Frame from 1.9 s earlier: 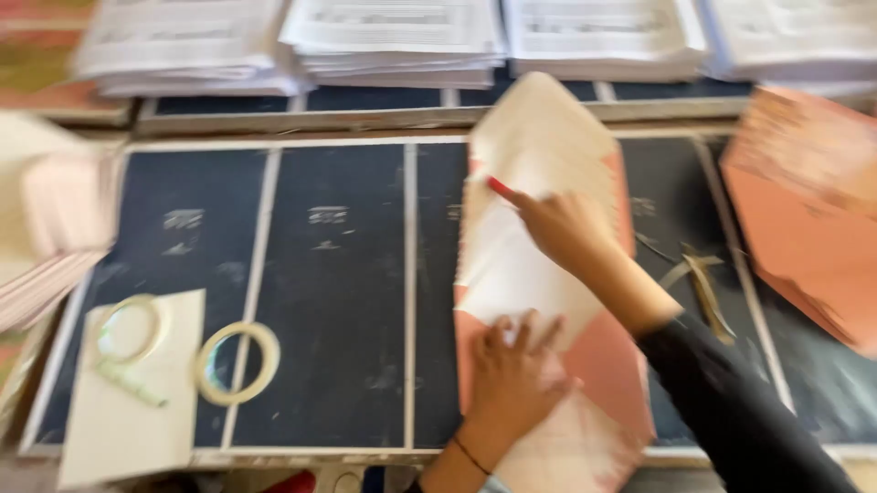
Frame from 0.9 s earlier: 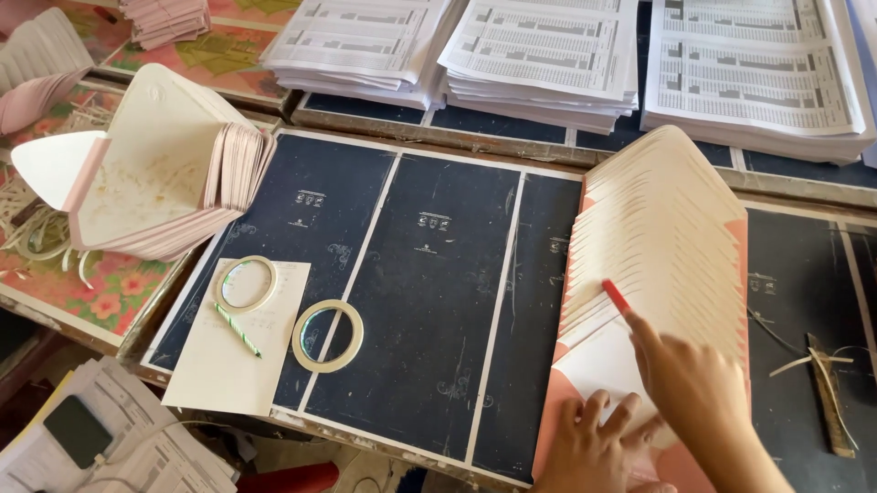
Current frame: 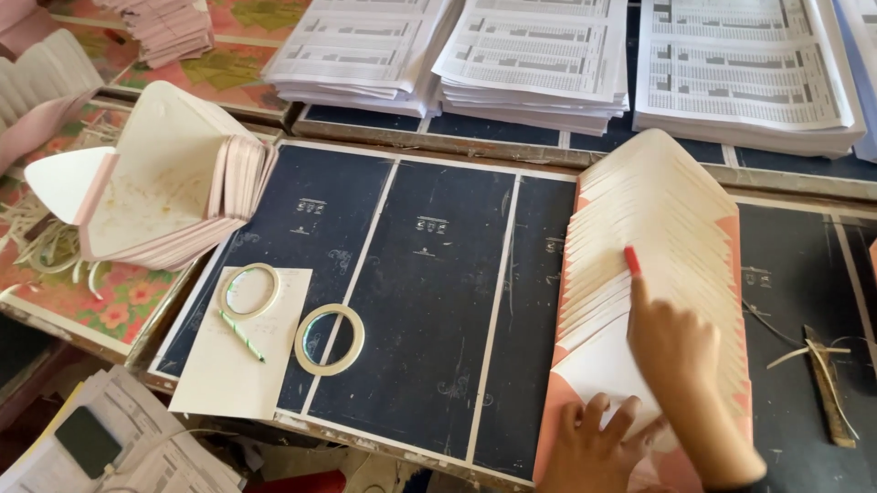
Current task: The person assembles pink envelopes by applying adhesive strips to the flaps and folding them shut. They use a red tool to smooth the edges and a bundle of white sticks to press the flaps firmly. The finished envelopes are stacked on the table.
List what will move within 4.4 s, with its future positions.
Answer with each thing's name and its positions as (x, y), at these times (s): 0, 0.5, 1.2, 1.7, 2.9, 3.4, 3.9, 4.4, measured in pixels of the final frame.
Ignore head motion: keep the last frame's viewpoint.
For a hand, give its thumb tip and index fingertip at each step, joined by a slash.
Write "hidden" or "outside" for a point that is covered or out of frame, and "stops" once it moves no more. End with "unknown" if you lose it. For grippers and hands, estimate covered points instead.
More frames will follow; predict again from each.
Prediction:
red stick-shaped tool: (633, 263) (659, 205) (717, 254) (711, 342) (709, 347) (691, 354) (637, 192) (616, 284)
left hand: (680, 489)/(669, 408) outside/(672, 418) outside/(675, 428) outside/(675, 421) outside/(688, 424) outside/(683, 415) outside/(679, 413) outside/(675, 436)
right hand: (655, 315)/(634, 255) (679, 234)/(662, 195) (731, 275)/(715, 248) (736, 395)/(716, 333) (710, 361)/(726, 384) (708, 421)/(705, 391) (651, 208)/(651, 203) (652, 331)/(620, 287)

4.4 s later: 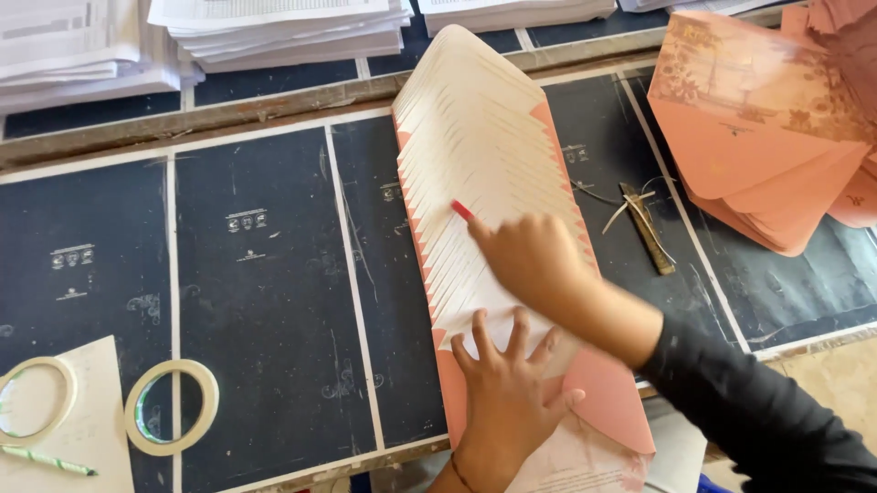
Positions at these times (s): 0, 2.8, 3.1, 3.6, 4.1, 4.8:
red stick-shaped tool: (463, 212) (507, 66) (494, 68) (487, 67) (493, 73) (496, 230)
left hand: (580, 392)/(552, 334) (509, 311)/(505, 284) (515, 316)/(532, 297) (558, 365)/(538, 304) (555, 365)/(539, 302) (172, 269)/(146, 236)
right hand: (509, 245)/(468, 213) (512, 88)/(527, 84) (501, 97)/(520, 97) (510, 94)/(514, 101) (512, 98)/(518, 69) (500, 258)/(488, 249)

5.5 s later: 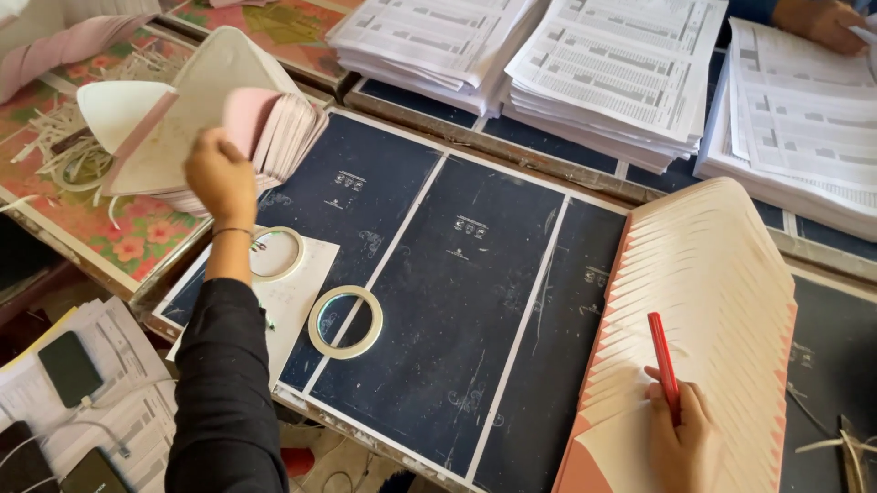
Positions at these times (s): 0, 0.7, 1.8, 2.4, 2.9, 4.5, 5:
red stick-shaped tool: (663, 364) (653, 368) (644, 368) stops
pink wedding envelope with gold lettering: (226, 130) (77, 85) (347, 232) (435, 234) (439, 237) hidden hidden
left hand: (220, 146)/(227, 136) outside (301, 117)/(310, 110) (476, 123)/(483, 110) (477, 132)/(470, 112) unknown

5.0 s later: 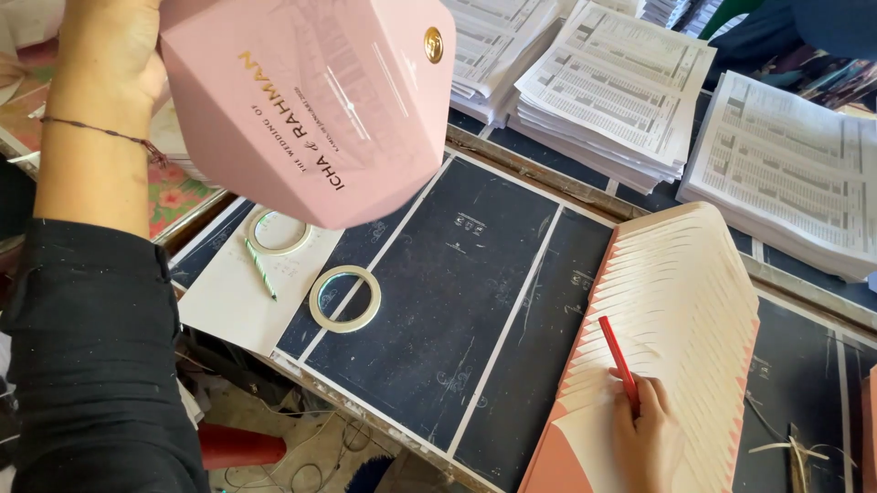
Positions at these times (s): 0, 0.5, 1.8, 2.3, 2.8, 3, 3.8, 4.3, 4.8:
red stick-shaped tool: (619, 362) (615, 361) (695, 325) (717, 304) (651, 231) (635, 260) (828, 436) (834, 429) (834, 429)
brass-colored metal blade tool: (799, 461) (799, 461) (799, 461) (799, 461) (799, 461) (799, 461) (786, 459) outside (691, 443)
right hand: (628, 394)/(611, 379) (623, 394)/(617, 388) (708, 354)/(710, 327) (710, 337)/(714, 305) (663, 245)/(656, 246) (649, 278)/(644, 274) (771, 483)/(824, 473) outside/(710, 492) (685, 459)/(704, 442)

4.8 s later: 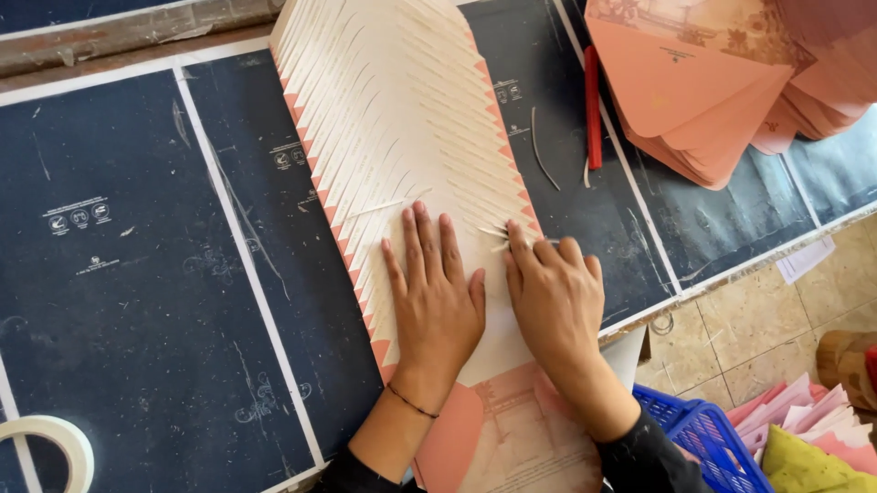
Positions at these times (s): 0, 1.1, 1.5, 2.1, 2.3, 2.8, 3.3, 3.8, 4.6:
bundle of white strips: (493, 236) (504, 294) (611, 204) (391, 57) (392, 44) (555, 198) (509, 283) (458, 99) (447, 14)
left hand: (482, 267)/(445, 213) (487, 273)/(449, 212) (484, 283)/(449, 216) (492, 302)/(438, 180) (490, 301)/(438, 180) (495, 299)/(439, 173) (427, 261)/(442, 174) (498, 300)/(443, 175) (500, 302)/(437, 175)
right hand: (509, 251)/(514, 221) (527, 303)/(525, 269) (634, 217)/(636, 189) (412, 70)/(411, 52) (418, 57)/(418, 37) (576, 215)/(575, 174) (535, 295)/(528, 260) (494, 112)/(490, 78) (483, 18)/outside

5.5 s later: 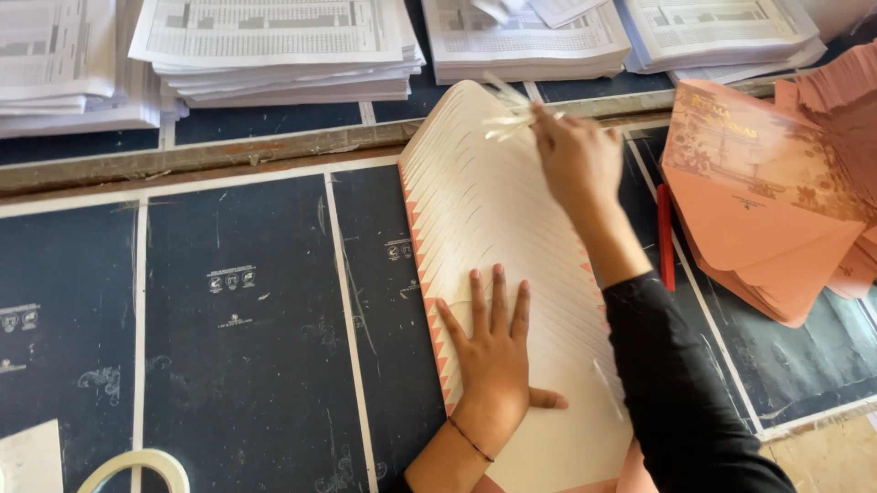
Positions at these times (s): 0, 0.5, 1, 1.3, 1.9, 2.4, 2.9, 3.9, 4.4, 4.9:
bundle of white strips: (514, 115) (410, 233) (510, 88) (449, 341) (518, 163) (497, 434) (445, 340) (655, 327) (825, 456) (722, 484)
left hand: (573, 404)/(526, 281) (571, 405)/(525, 285) (567, 401)/(527, 298) (574, 419)/(561, 384) (565, 413)/(543, 370) (564, 491)/(562, 460) outside/(560, 450) outside/(562, 455) outside/(557, 454) outside/(562, 443)
right hand: (538, 124)/(536, 105) (443, 223)/(422, 202) (544, 109)/(514, 80) (486, 326)/(451, 304) (542, 183)/(521, 155) (523, 420)/(487, 401) (469, 342)/(450, 317) (677, 346)/(648, 330) (823, 463)/(812, 482) (744, 457)/(745, 473)

